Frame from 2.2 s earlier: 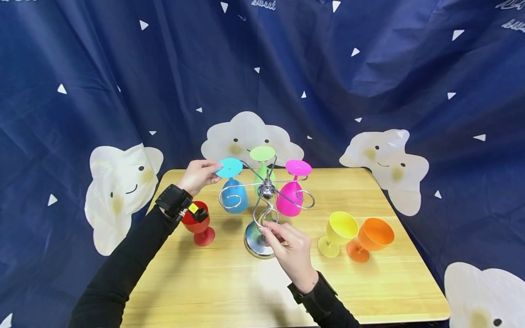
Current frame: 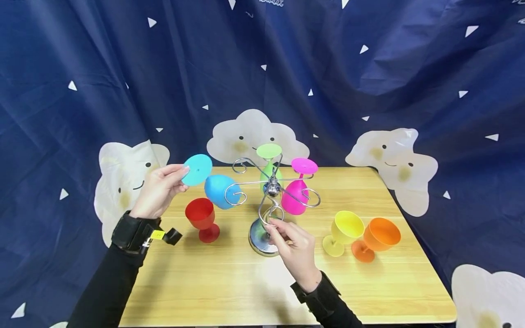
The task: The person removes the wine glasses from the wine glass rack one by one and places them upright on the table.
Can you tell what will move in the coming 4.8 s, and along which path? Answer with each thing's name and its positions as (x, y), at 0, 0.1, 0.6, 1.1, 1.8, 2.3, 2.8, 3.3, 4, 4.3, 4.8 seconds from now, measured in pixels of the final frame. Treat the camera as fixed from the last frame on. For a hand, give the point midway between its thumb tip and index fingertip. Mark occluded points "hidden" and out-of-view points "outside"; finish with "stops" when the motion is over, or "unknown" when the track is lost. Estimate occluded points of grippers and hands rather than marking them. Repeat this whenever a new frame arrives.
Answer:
blue plastic wine glass: (215, 186) (210, 187) (180, 209) (179, 238) (180, 249) (174, 245) (172, 245) (177, 248) stops
left hand: (187, 171) (179, 174) (137, 214) (142, 267) (144, 263) (164, 232) (166, 240) (171, 245) (165, 240) (163, 221) (234, 210)
right hand: (268, 227) (266, 230) (204, 265) (193, 231) (188, 231) (178, 235) (175, 242) (179, 246) (186, 243) (203, 254) (257, 224)

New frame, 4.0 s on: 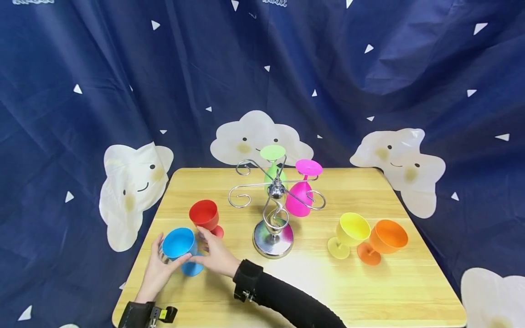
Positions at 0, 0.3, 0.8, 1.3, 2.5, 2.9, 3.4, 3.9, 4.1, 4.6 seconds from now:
pink plastic wine glass: (301, 192) (301, 192) (301, 192) (301, 193) (300, 192) (298, 187) (309, 186) (299, 191) (293, 180) (299, 175)
left hand: (169, 242) (166, 223) (238, 212) (262, 210) (271, 207) stops
right hand: (190, 245) (207, 257) (261, 227) (314, 164) (312, 165) (309, 160) (320, 159) (309, 162) (305, 155) (312, 154)

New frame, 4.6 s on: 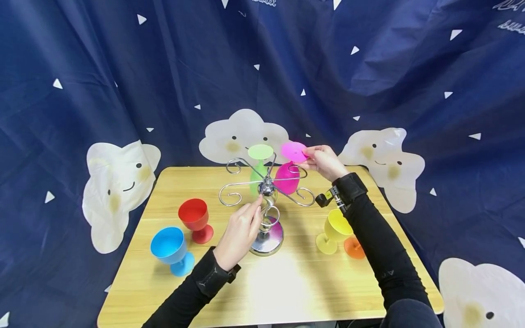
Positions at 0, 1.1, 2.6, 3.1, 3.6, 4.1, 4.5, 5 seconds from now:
pink plastic wine glass: (289, 173) (319, 213) (313, 250) (328, 258) (332, 259) (335, 251) stops
left hand: (262, 204) (268, 242) (313, 248) (324, 260) (329, 259) (320, 260) (278, 242) (256, 213)
right hand: (301, 153) (343, 214) (320, 246) (328, 255) (333, 255) (338, 248) (365, 221) (310, 175)

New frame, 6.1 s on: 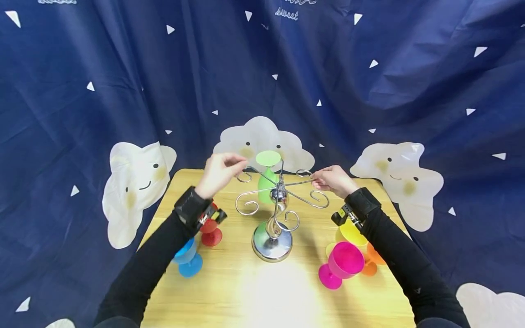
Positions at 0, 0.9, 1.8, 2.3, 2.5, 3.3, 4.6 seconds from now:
green plastic wine glass: (267, 179) (269, 179) (277, 182) (257, 175) (245, 168) (211, 184) (220, 245)
left hand: (248, 164) (263, 157) (270, 160) (243, 153) (228, 153) (193, 189) (203, 282)
right hand: (311, 179) (312, 178) (312, 178) (313, 178) (315, 179) (312, 194) (221, 243)

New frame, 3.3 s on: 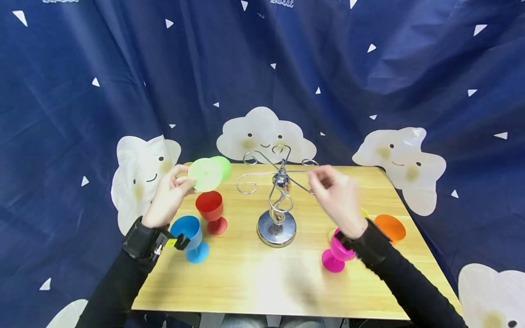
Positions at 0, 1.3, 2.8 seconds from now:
green plastic wine glass: (212, 171) (222, 229) (220, 241)
left hand: (194, 177) (206, 264) (214, 244)
right hand: (308, 178) (222, 227) (223, 244)

